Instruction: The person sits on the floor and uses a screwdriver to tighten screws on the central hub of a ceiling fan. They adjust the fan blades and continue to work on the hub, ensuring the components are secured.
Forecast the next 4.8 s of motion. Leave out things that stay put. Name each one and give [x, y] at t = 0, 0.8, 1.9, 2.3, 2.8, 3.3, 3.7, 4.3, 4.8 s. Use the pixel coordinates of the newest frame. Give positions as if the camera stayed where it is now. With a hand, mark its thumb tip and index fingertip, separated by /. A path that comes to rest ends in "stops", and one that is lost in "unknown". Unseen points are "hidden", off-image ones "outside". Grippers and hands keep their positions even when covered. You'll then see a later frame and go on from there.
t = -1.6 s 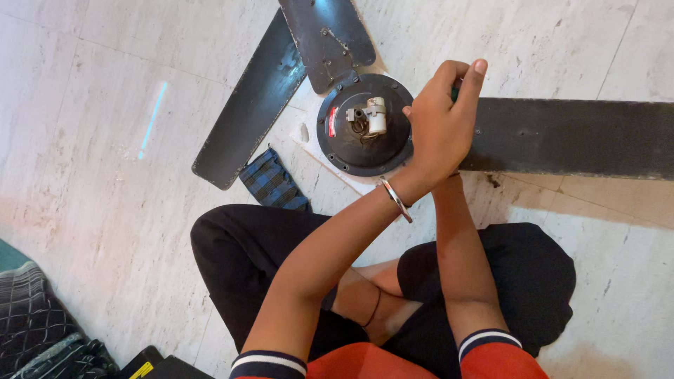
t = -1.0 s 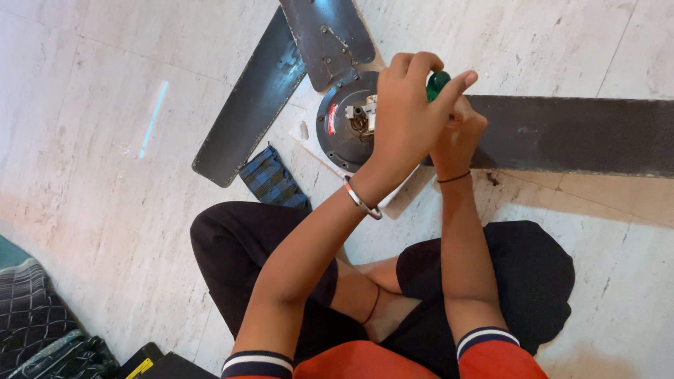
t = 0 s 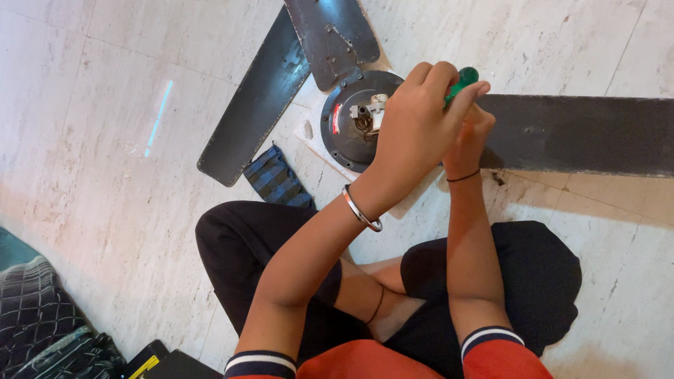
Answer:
green-handled screwdriver: [459, 88] [462, 87] [448, 89] [452, 115] [463, 78] [438, 79] [418, 80] [430, 126] [255, 249]
left hand: [485, 87]/[456, 86] [488, 86]/[459, 85] [498, 80]/[459, 71] [506, 64]/[485, 74] [479, 81]/[455, 83] [455, 77]/[449, 58] [455, 46]/[414, 90] [474, 123]/[427, 137] [226, 247]/[229, 262]
right hand: [436, 97]/[444, 94] [448, 93]/[446, 98] [435, 98]/[440, 113] [435, 101]/[439, 101] [445, 83]/[450, 95] [429, 90]/[431, 97] [433, 103]/[424, 91] [476, 121]/[480, 136] [427, 169]/[418, 176]

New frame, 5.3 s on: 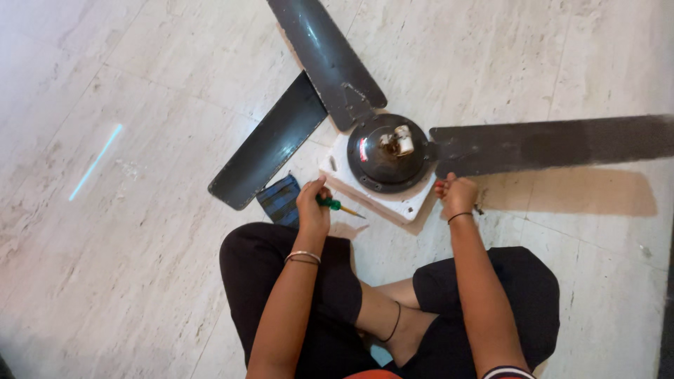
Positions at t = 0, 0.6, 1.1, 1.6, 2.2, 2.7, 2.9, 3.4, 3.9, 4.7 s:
green-handled screwdriver: [337, 205] [356, 206] [360, 195] [365, 195] [381, 204] [429, 237] [436, 241] [435, 239] [437, 233] [442, 215]
ceiling fan motor with two blades: [388, 153] [396, 137] [397, 116] [397, 105] [405, 105] stops
loose dark fan blade: [276, 134] [276, 134] [276, 134] [276, 134] [276, 134] [276, 134] [276, 134] [278, 116] [283, 115] [272, 121]
white foam block: [381, 172] [392, 158] [394, 135] [393, 122] [405, 126] stops
left hand: [322, 178]/[317, 192] [346, 172]/[345, 178] [356, 167]/[349, 168] [364, 167]/[360, 165] [380, 172]/[378, 171] [298, 180]/[269, 178] [234, 186]/[202, 210] [257, 184]/[220, 194] [277, 185]/[230, 154] [223, 189]/[220, 189]
right hand: [449, 174]/[447, 179] [460, 142]/[456, 142] [468, 106]/[464, 108] [473, 84]/[469, 86] [398, 211]/[399, 196] [431, 249]/[423, 248] [435, 251]/[431, 246] [435, 247]/[430, 242] [437, 239]/[431, 237] [438, 224]/[435, 221]

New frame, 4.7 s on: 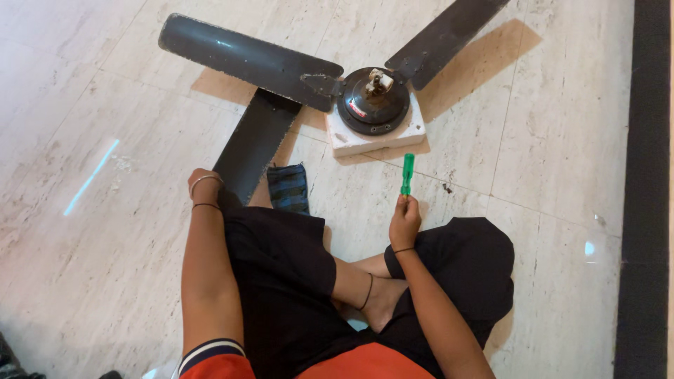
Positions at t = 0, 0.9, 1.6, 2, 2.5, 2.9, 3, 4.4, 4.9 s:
green-handled screwdriver: [405, 189] [402, 196] [422, 189] [425, 205] [532, 174] [584, 182] [588, 185] [579, 191] [587, 207]
ceiling fan motor with two blades: [373, 101] [373, 101] [373, 101] [373, 101] [373, 101] [373, 101] [373, 101] [371, 86] [376, 83]
loose dark fan blade: [259, 137] [140, 201] [401, 88] [362, 110] [424, 103] [461, 126] [470, 125] [480, 136] [488, 150]
white foam block: [375, 120] [375, 120] [375, 120] [375, 120] [375, 120] [375, 120] [375, 120] [372, 104] [377, 99]
left hand: [212, 176]/[208, 179] [22, 247]/[21, 246] [380, 188]/[385, 182] [395, 193]/[394, 190] [454, 187]/[451, 184] [366, 193]/[365, 189] [353, 188]/[348, 181] [359, 126]/[351, 118] [363, 123]/[354, 112]
right hand: [403, 196]/[400, 197] [388, 203]/[394, 210] [410, 251]/[409, 202] [406, 213]/[409, 207] [482, 198]/[478, 188] [553, 197]/[543, 207] [559, 197]/[547, 207] [548, 208]/[548, 213] [554, 219]/[559, 229]

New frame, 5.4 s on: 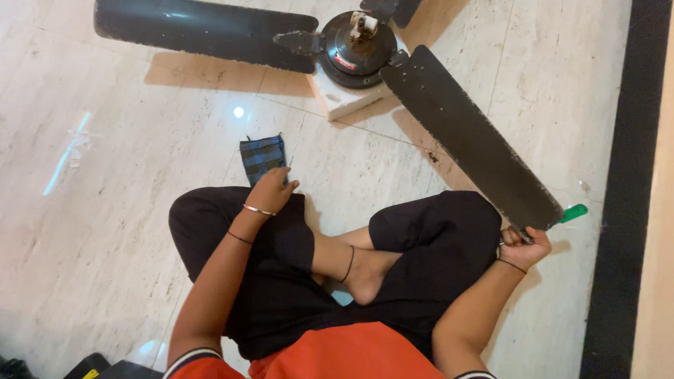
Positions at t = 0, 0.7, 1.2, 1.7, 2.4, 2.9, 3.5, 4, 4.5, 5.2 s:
green-handled screwdriver: [569, 215] [568, 232] [557, 225] [556, 229] [559, 227] [522, 243] [481, 214] [484, 217] [480, 200] [474, 216]
loose dark fan blade: [471, 138] [466, 155] [462, 159] [460, 160] [462, 160] [442, 173] [423, 151] [424, 165] [421, 146] [417, 146]
left hand: [300, 179]/[293, 164] [309, 187]/[303, 173] [312, 192]/[304, 188] [312, 196]/[303, 192] [266, 230]/[256, 204] outside [259, 186]/[251, 170] [256, 152]/[243, 130] [257, 141]/[251, 123] [204, 159]/[203, 140]
right hand: [536, 225]/[537, 232] [533, 241]/[534, 247] [521, 244]/[526, 249] [522, 240]/[524, 244] [532, 234]/[535, 248] [501, 241]/[503, 259] [462, 227]/[452, 228] [451, 229]/[450, 228] [454, 220]/[455, 221] [449, 225]/[450, 238]

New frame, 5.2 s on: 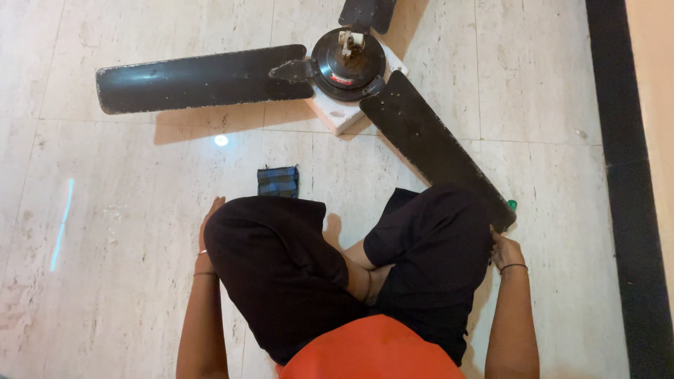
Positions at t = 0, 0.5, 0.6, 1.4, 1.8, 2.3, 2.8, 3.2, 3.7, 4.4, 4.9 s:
green-handled screwdriver: [512, 206] [511, 229] [512, 230] [377, 189] [369, 190] [368, 189] [366, 189] [364, 189] [364, 186] [356, 190] [346, 190]
left hand: [230, 218]/[224, 200] [203, 221]/[181, 208] [198, 213]/[178, 202] [362, 167]/[368, 173] [356, 167]/[358, 177] [355, 169]/[358, 177] [354, 169]/[357, 177] [351, 168]/[354, 177] [350, 168]/[355, 174] [350, 171]/[351, 176] [342, 171]/[342, 176]
right hand: [488, 220]/[492, 233] [491, 229]/[494, 236] [490, 230]/[493, 237] [393, 200]/[394, 194] [449, 139]/[457, 131] [439, 143]/[437, 129] [435, 142]/[432, 140] [440, 136]/[448, 144] [470, 111]/[469, 107] [375, 159]/[372, 154] [336, 143]/[342, 126]

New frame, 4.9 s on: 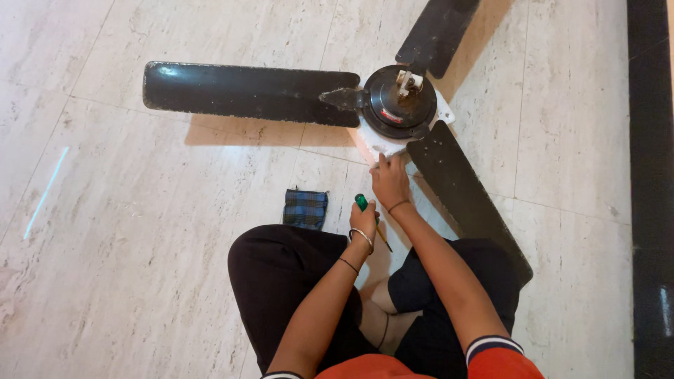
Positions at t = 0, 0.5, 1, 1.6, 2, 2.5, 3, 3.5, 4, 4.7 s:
green-handled screwdriver: [373, 221] [369, 222] [368, 221] [366, 213] [367, 210] [368, 209] [367, 214] [368, 213] [368, 198] [382, 193]
ceiling fan motor with two blades: [399, 101] [396, 103] [397, 105] [398, 114] [400, 122] stops
loose dark fan blade: [470, 200] [470, 200] [470, 200] [470, 200] [470, 200] [470, 200] [500, 194] [496, 196] stops
white foam block: [397, 117] [394, 118] [395, 120] [397, 129] [400, 137] stops
left hand: [373, 201]/[371, 207] [370, 202]/[369, 208] [367, 199]/[366, 206] [365, 193]/[364, 199] [365, 190]/[365, 196] [366, 189]/[365, 195] [366, 193]/[364, 199] [366, 192]/[365, 199] [371, 173]/[367, 186] [396, 180]/[393, 188]
right hand: [372, 172]/[381, 157] [366, 163]/[378, 153] [368, 164]/[380, 156] [379, 175]/[390, 167] [390, 186]/[398, 176] [409, 176]/[407, 179] [457, 182]/[453, 186] [446, 192]/[441, 199] [468, 117]/[477, 116] [429, 130]/[429, 123]

